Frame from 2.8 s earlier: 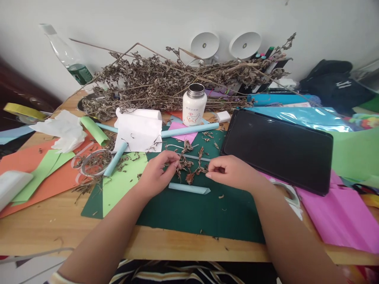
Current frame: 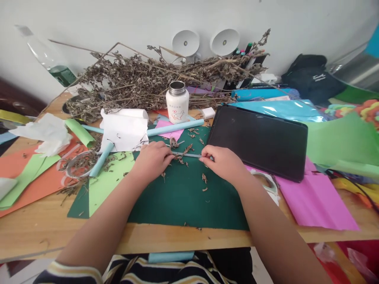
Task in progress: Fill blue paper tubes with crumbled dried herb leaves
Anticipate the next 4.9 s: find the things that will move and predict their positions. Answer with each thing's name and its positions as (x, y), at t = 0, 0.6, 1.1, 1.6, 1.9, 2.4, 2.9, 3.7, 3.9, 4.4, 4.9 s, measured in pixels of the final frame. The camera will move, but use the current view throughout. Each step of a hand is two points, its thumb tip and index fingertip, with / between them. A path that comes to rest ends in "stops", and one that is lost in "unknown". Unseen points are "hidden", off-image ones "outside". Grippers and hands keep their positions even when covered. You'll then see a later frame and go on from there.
short light blue paper tube: (171, 256) (171, 256) (171, 256) (171, 256) (171, 256) (171, 256) (171, 256) (171, 256) (171, 256) (165, 252) (167, 281)
small dried herb sprigs: (176, 159) (173, 158) (177, 159) (162, 161) stops
left hand: (172, 154)/(170, 157) (168, 149)/(167, 150) (171, 153)/(175, 152) (153, 142)/(152, 132) (192, 168)/(191, 157) (191, 172)/(185, 182) (196, 173)/(201, 169) (162, 143)/(164, 146) (158, 142)/(161, 146) (154, 141)/(156, 143) (159, 142)/(160, 148)
right hand: (204, 158)/(205, 160) (206, 159)/(206, 162) (207, 156)/(207, 159) (203, 155)/(202, 154) (195, 161)/(199, 165) (206, 151)/(213, 160) (211, 150)/(206, 153) (204, 131)/(199, 130) (198, 145)/(189, 136) (176, 266)/(169, 252) (169, 272)/(173, 267)

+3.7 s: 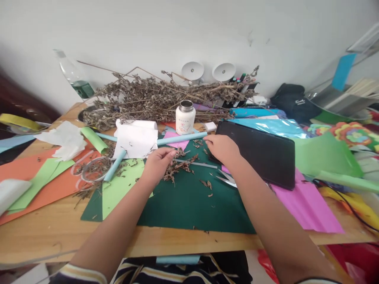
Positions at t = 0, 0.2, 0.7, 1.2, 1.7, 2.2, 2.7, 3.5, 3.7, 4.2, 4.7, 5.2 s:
short light blue paper tube: (178, 260) (178, 260) (173, 257) (181, 279) (181, 210) stops
small dried herb sprigs: (179, 166) (179, 166) (179, 166) (179, 166) (183, 168) (187, 165) (190, 172) (174, 167) (174, 167) (174, 167) (182, 166) (184, 166)
left hand: (176, 152)/(176, 154) (172, 150)/(174, 154) (169, 149)/(170, 151) (173, 151)/(173, 156) (181, 159)/(178, 162) (187, 167)/(185, 171) (188, 172)/(182, 183) (161, 152)/(159, 159) (164, 153)/(164, 154) (165, 153)/(166, 155) (177, 161)/(178, 161) (189, 175)/(193, 171)
right hand: (209, 143)/(204, 142) (206, 154)/(198, 147) (184, 271)/(177, 256) (184, 269)/(187, 264) (179, 179)/(183, 167) (188, 168)/(191, 173) (186, 177)/(184, 166) (208, 164)/(202, 168) (207, 174)/(198, 173) (192, 167)/(192, 169) (189, 172)/(189, 173) (210, 177)/(215, 183)

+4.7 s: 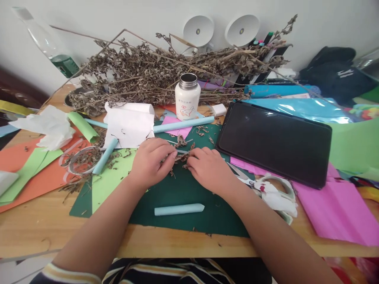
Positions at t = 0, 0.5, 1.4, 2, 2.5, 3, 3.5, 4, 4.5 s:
small dried herb sprigs: (181, 159) (184, 158) (180, 154) (171, 159) (171, 153) (178, 152) (182, 164) (183, 169) (179, 152)
left hand: (173, 153)/(175, 154) (189, 169)/(195, 164) (178, 155)/(177, 157) (168, 145)/(168, 145) (168, 146)/(169, 145) (174, 150)/(175, 149) (188, 166)/(186, 170) (191, 171)/(184, 181) (173, 152)/(171, 155)
right hand: (190, 165)/(190, 166) (214, 173)/(220, 180) (198, 168)/(198, 167) (193, 167)/(200, 170) (191, 163)/(189, 160) (199, 158)/(198, 159) (194, 164)/(192, 166) (197, 175)/(201, 183) (210, 160)/(211, 167)

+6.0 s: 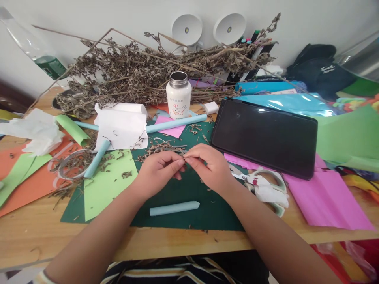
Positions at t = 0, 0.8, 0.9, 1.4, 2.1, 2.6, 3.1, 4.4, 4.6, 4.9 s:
small dried herb sprigs: (184, 159) (187, 164) (190, 167) (192, 162) (191, 168) (191, 170) (183, 155) (195, 171) (192, 169) (192, 172)
left hand: (184, 162)/(183, 170) (190, 164)/(181, 168) (191, 167)/(183, 170) (182, 161)/(175, 168) (192, 170)/(188, 161) (193, 171)/(188, 175) (182, 158)/(182, 156) (190, 170)/(180, 185) (187, 167)/(179, 180) (193, 171)/(183, 184)
right hand: (187, 159)/(185, 162) (191, 171)/(191, 167) (188, 173)/(193, 175) (205, 162)/(215, 172) (192, 164)/(192, 170) (192, 166)/(201, 174) (202, 137)/(196, 123) (203, 172)/(207, 182) (207, 165)/(206, 169) (195, 172)/(191, 176)

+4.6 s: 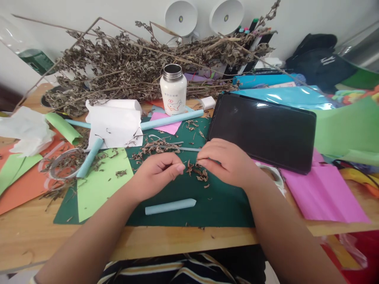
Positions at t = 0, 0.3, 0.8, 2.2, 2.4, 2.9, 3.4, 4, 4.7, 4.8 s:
small dried herb sprigs: (188, 166) (187, 170) (180, 166) hidden (157, 155) (167, 162) (174, 170) (172, 157) (172, 166) (172, 167)
left hand: (181, 164)/(173, 178) (188, 169)/(178, 182) (176, 166)/(178, 172) (169, 152)/(176, 144) (152, 138)/(156, 134) (168, 153)/(167, 151) (171, 168)/(176, 167) (174, 161)/(174, 148) (184, 170)/(180, 169) (183, 171)/(179, 171)
right hand: (202, 162)/(201, 166) (189, 170)/(186, 174) (204, 158)/(199, 166) (200, 148)/(199, 153) (197, 156)/(204, 162) (189, 154)/(188, 149) (179, 172)/(190, 172) (189, 161)/(186, 167) (188, 168)/(190, 177) (191, 169)/(193, 179)

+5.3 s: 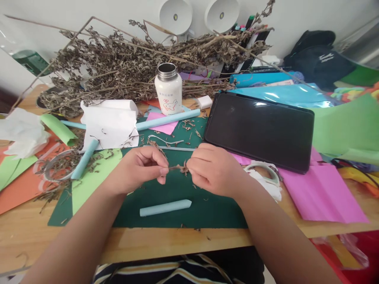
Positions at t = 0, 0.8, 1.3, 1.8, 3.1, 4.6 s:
small dried herb sprigs: (176, 168) (185, 165) (172, 158) (175, 154) (174, 155) (144, 154)
left hand: (163, 168)/(157, 168) (183, 165)/(183, 168) (168, 158)/(165, 149) (174, 156)/(173, 161) (175, 160)/(174, 165) (180, 162)/(168, 178)
right hand: (198, 165)/(199, 175) (190, 164)/(192, 173) (201, 157)/(201, 166) (183, 164)/(184, 171) (177, 166)/(184, 175) (203, 142)/(209, 151)

